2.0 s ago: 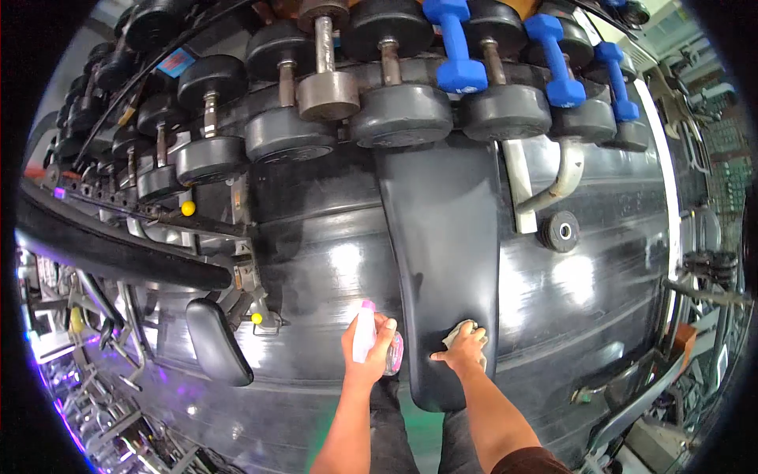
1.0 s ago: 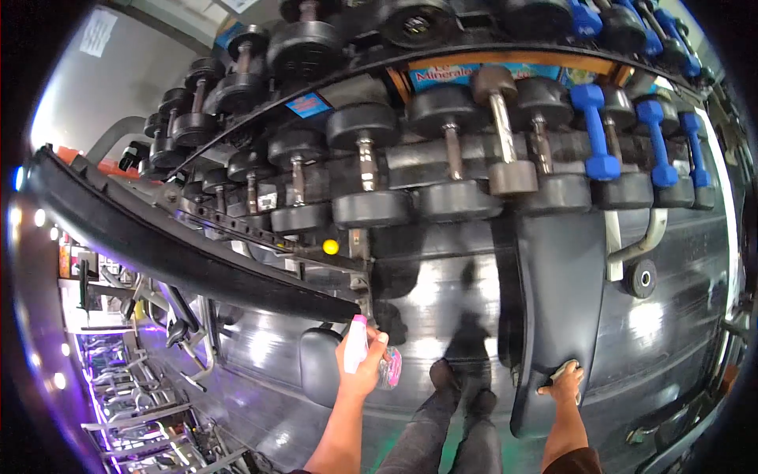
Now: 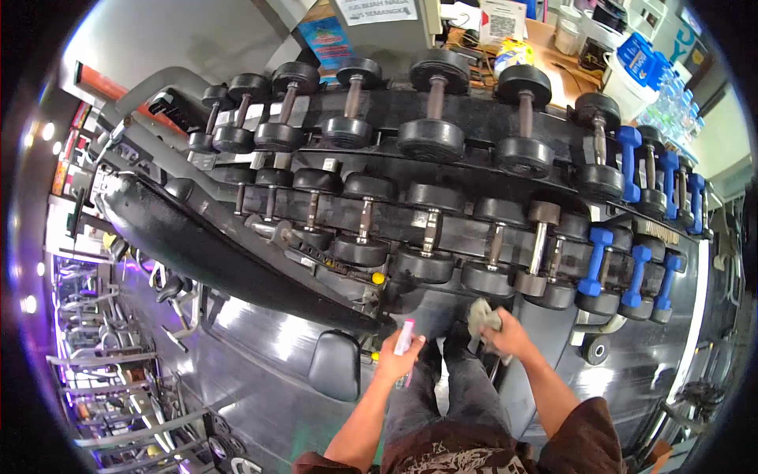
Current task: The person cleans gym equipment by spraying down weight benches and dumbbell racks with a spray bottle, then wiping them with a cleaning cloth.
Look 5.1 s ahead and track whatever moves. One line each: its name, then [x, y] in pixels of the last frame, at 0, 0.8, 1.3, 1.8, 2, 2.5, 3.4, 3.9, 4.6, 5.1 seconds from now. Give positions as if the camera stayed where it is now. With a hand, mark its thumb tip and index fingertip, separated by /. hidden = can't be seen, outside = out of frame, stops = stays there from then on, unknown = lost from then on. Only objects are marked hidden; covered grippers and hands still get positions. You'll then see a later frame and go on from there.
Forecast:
pink and white spray bottle: [404, 351] [327, 353] [318, 356] [313, 349] [315, 356] [307, 357] [336, 346] [386, 288] [360, 292] [344, 291]
beige cleaning cloth: [483, 324] [445, 260] [421, 267] [409, 258] [422, 268] [454, 280] [422, 272] [516, 278] [418, 189] [451, 190]
left hand: [423, 339]/[415, 343] [348, 346]/[342, 345] [342, 350]/[335, 344] [334, 350]/[329, 342] [336, 353]/[331, 345] [323, 353]/[316, 347] [357, 342]/[352, 335] [411, 266]/[403, 271] [382, 282]/[371, 281] [364, 275]/[356, 277]
right hand: [483, 330]/[492, 323] [449, 284]/[448, 271] [452, 293]/[440, 276] [405, 277]/[397, 266] [448, 295]/[440, 283] [450, 269]/[449, 277] [445, 300]/[444, 289] [533, 253]/[521, 264] [404, 205]/[394, 198] [448, 201]/[447, 183]

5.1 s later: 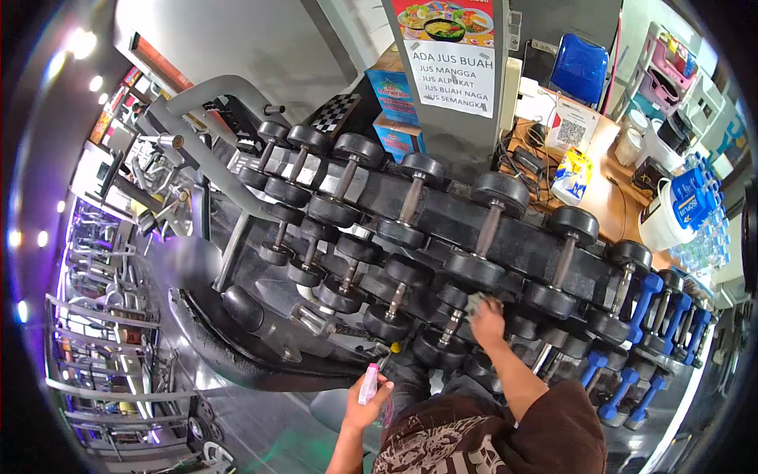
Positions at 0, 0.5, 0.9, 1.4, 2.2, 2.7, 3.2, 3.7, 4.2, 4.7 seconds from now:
pink and white spray bottle: [373, 391] [381, 395] [380, 396] [373, 402] [420, 376] [400, 382] [380, 385] [383, 382] [370, 379] [354, 369]
beige cleaning cloth: [480, 306] [462, 293] [459, 291] [478, 302] [494, 358] [463, 265] [496, 286] [490, 282] [453, 194] [445, 214]
left hand: [391, 383]/[384, 382] [398, 388]/[392, 386] [395, 390]/[390, 389] [387, 395]/[380, 392] [440, 373]/[434, 369] [424, 378]/[415, 374] [395, 378]/[388, 374] [400, 376]/[393, 371] [394, 379]/[387, 373] [377, 371]/[371, 363]
right hand: [474, 315]/[478, 299] [463, 302]/[465, 293] [449, 298]/[445, 289] [479, 319]/[476, 309] [490, 351]/[492, 347] [444, 285]/[441, 275] [484, 294]/[490, 283] [480, 296]/[485, 288] [438, 216]/[445, 201] [430, 240]/[432, 239]

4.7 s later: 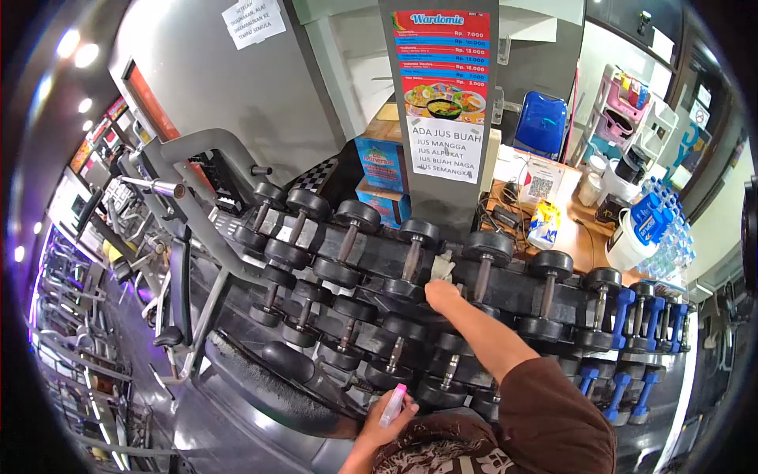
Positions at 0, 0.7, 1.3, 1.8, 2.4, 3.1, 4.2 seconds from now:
pink and white spray bottle: [394, 408] [407, 403] [439, 411] [460, 410] [484, 327] [479, 311] [481, 309]
beige cleaning cloth: [443, 270] [468, 269] [504, 300] [505, 293] [553, 318] [481, 229] [507, 232]
left hand: [417, 406]/[409, 400] [428, 400]/[421, 396] [456, 405]/[450, 401] [475, 404]/[468, 399] [504, 315]/[496, 317] [489, 309]/[477, 300] [488, 312]/[479, 298]
right hand: [432, 294]/[432, 293] [489, 281]/[486, 272] [510, 311]/[506, 307] [510, 305]/[505, 300] [563, 312]/[558, 297] [491, 253]/[487, 242] [493, 245]/[497, 238]

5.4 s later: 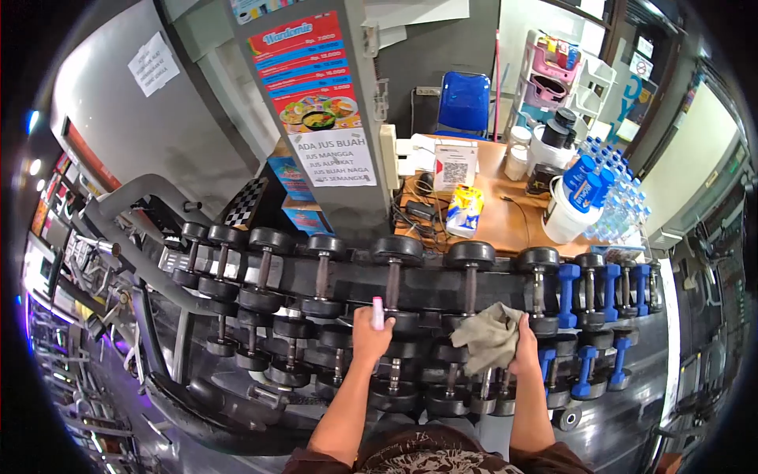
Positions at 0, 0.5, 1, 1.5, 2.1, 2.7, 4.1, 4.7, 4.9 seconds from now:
pink and white spray bottle: [378, 324] [446, 369] [436, 384] [415, 410] [413, 409] [411, 408] [419, 401] [419, 404] [410, 407]
beige cleaning cloth: [488, 338] [502, 400] [459, 321] [499, 333] [504, 308] [479, 252] [491, 302] [490, 305] [500, 276]
left hand: [392, 321]/[378, 314] [465, 362]/[453, 360] [455, 378]/[443, 375] [428, 396]/[418, 395] [425, 395]/[416, 393] [424, 396]/[416, 394] [433, 389]/[424, 387] [434, 392]/[424, 390] [425, 396]/[416, 393]
right hand: [526, 313]/[503, 314] [511, 403]/[506, 393] [465, 342]/[462, 326] [501, 337]/[504, 326] [508, 318]/[504, 300] [496, 268]/[493, 253] [502, 306]/[498, 304] [506, 310]/[499, 309] [508, 288]/[499, 281]

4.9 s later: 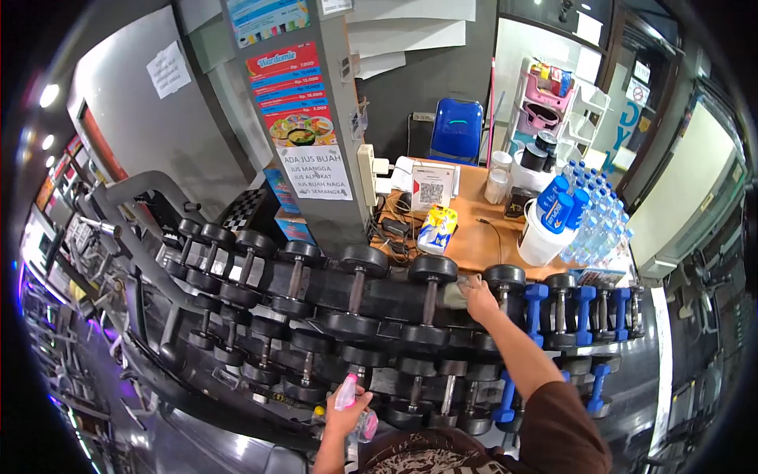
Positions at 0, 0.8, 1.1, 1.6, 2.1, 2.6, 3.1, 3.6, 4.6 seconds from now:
pink and white spray bottle: [354, 404] [303, 416] [293, 415] [301, 422] [401, 411] [434, 411] [408, 405] [416, 400] [466, 356]
beige cleaning cloth: [462, 292] [385, 293] [385, 307] [374, 316] [584, 396] [512, 334] [508, 351] [505, 344] [567, 284]
left hand: [370, 395]/[362, 391] [318, 407]/[311, 403] [307, 408]/[302, 403] [315, 416]/[311, 410] [424, 418]/[412, 412] [453, 418]/[444, 411] [429, 399]/[420, 395] [438, 394]/[430, 391] [493, 352]/[478, 354]
right hand: [469, 304]/[461, 296] [391, 306]/[387, 300] [387, 320]/[388, 317] [386, 320]/[382, 310] [585, 402]/[600, 386] [501, 366]/[502, 350] [524, 371]/[519, 358] [502, 361]/[499, 345] [578, 270]/[575, 271]

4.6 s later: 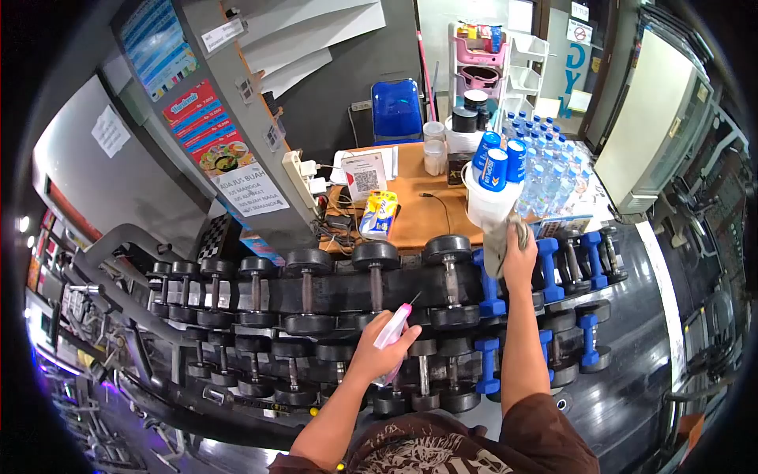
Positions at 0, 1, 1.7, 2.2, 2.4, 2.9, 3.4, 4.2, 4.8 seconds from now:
pink and white spray bottle: [391, 339] [354, 387] [347, 399] [331, 437] [341, 446] [345, 472] outside [329, 461] [347, 422]
beige cleaning cloth: [501, 244] [427, 241] [409, 270] [413, 297] [405, 322] [414, 417] [409, 421] [413, 442] [393, 361]
left hand: [419, 331]/[405, 335] [368, 376]/[361, 374] [359, 386]/[353, 384] [342, 427]/[336, 424] [355, 441]/[349, 440] [359, 471]/[352, 469] outside [341, 457]/[335, 457] [361, 416]/[355, 416]
right hand: [509, 226]/[510, 228] [421, 264]/[416, 256] [404, 280]/[404, 274] [408, 318]/[410, 314] [412, 329]/[404, 320] [419, 424]/[414, 414] [409, 440]/[404, 427] [419, 445]/[417, 437] [400, 373]/[392, 358]

